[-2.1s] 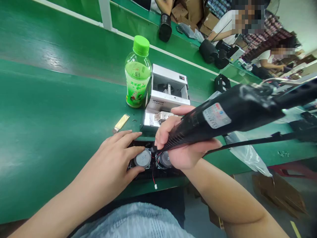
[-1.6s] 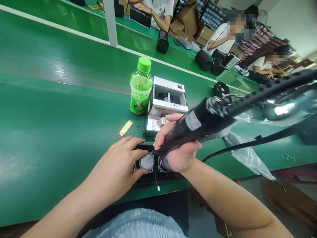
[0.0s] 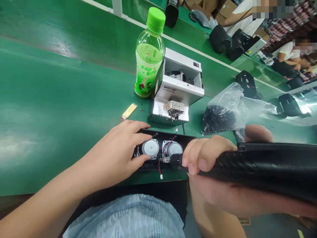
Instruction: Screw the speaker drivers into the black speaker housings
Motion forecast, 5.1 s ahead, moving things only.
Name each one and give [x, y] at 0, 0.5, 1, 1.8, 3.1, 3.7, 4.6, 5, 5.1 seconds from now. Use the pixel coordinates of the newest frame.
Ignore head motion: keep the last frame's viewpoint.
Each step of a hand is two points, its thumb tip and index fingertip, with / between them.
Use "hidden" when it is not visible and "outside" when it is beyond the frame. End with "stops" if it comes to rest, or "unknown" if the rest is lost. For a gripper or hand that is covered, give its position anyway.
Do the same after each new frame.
black electric screwdriver: [253, 165] hidden hidden [312, 32] [237, 161] [242, 204] hidden hidden [247, 176]
left hand: [148, 152]/[153, 141] [157, 161]/[172, 153] [170, 92]/[166, 92] [159, 148]/[153, 158] [148, 138]/[145, 149] [151, 141]/[146, 152] [143, 152]/[145, 155] [144, 148]/[143, 156] [145, 148]/[143, 155]

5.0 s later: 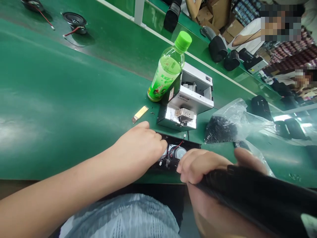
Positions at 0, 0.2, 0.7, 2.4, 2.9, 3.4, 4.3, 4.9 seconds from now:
black electric screwdriver: [260, 197] [257, 177] [257, 181] hidden [264, 174] [246, 170] [286, 230] outside
left hand: [152, 149]/[152, 156] [153, 149]/[153, 155] [155, 149]/[154, 155] [172, 167]/[166, 177] [156, 154]/[162, 148] [157, 154]/[161, 152] [153, 156]/[159, 154] [163, 154]/[171, 152]
right hand: [241, 179]/[247, 151] outside/[247, 139] [254, 182]/[252, 145] unknown

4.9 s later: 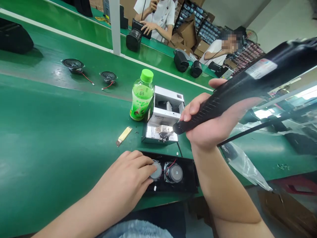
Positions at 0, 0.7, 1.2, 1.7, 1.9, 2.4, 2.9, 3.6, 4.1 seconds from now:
black electric screwdriver: [240, 87] [229, 91] [214, 127] [181, 129] [175, 129] [173, 130] [174, 132] [194, 125] [223, 90]
left hand: [150, 175]/[157, 170] [134, 182]/[139, 158] [142, 190]/[135, 151] [143, 191]/[136, 151] [143, 191]/[136, 151] [143, 192]/[137, 151] [145, 188]/[139, 150] [142, 187]/[135, 151] [139, 186]/[134, 151]
right hand: [262, 90]/[207, 83] [249, 94]/[202, 78] unknown

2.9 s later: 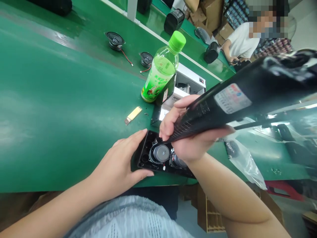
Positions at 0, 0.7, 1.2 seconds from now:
black electric screwdriver: [225, 107] [254, 101] [305, 60]
left hand: [150, 168]/[149, 131] [146, 167]/[145, 132] [143, 165]/[143, 131]

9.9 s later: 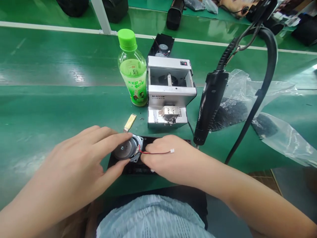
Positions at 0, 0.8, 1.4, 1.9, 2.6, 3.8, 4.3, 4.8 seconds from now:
round speaker driver with red wire: [127, 148] [142, 153] stops
left hand: [121, 154]/[129, 139] [135, 159]/[140, 150] [133, 157]/[138, 150] [133, 161]/[141, 147] [134, 153]/[142, 146] stops
right hand: [150, 160]/[153, 168] [173, 162]/[163, 158] [171, 163]/[162, 157] [175, 163]/[162, 156] [175, 165]/[163, 156] [171, 163]/[165, 155] stops

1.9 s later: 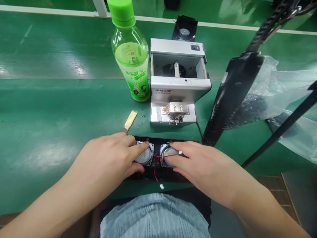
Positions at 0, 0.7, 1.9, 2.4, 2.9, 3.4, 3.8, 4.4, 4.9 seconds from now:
black electric screwdriver: [230, 98] [230, 98] [230, 98] [230, 98] [230, 98] [230, 98] [230, 103] outside hidden
left hand: [134, 162]/[143, 148] [135, 156]/[144, 147] [136, 154]/[145, 147] [135, 155]/[143, 150] [136, 154]/[144, 148] [133, 156]/[144, 147] unknown
right hand: [180, 166]/[166, 159] [180, 168]/[167, 158] [176, 168]/[170, 159] [177, 168]/[169, 159] [178, 167]/[170, 160] [183, 166]/[174, 159] [219, 115]/[218, 100] outside/[291, 105] unknown

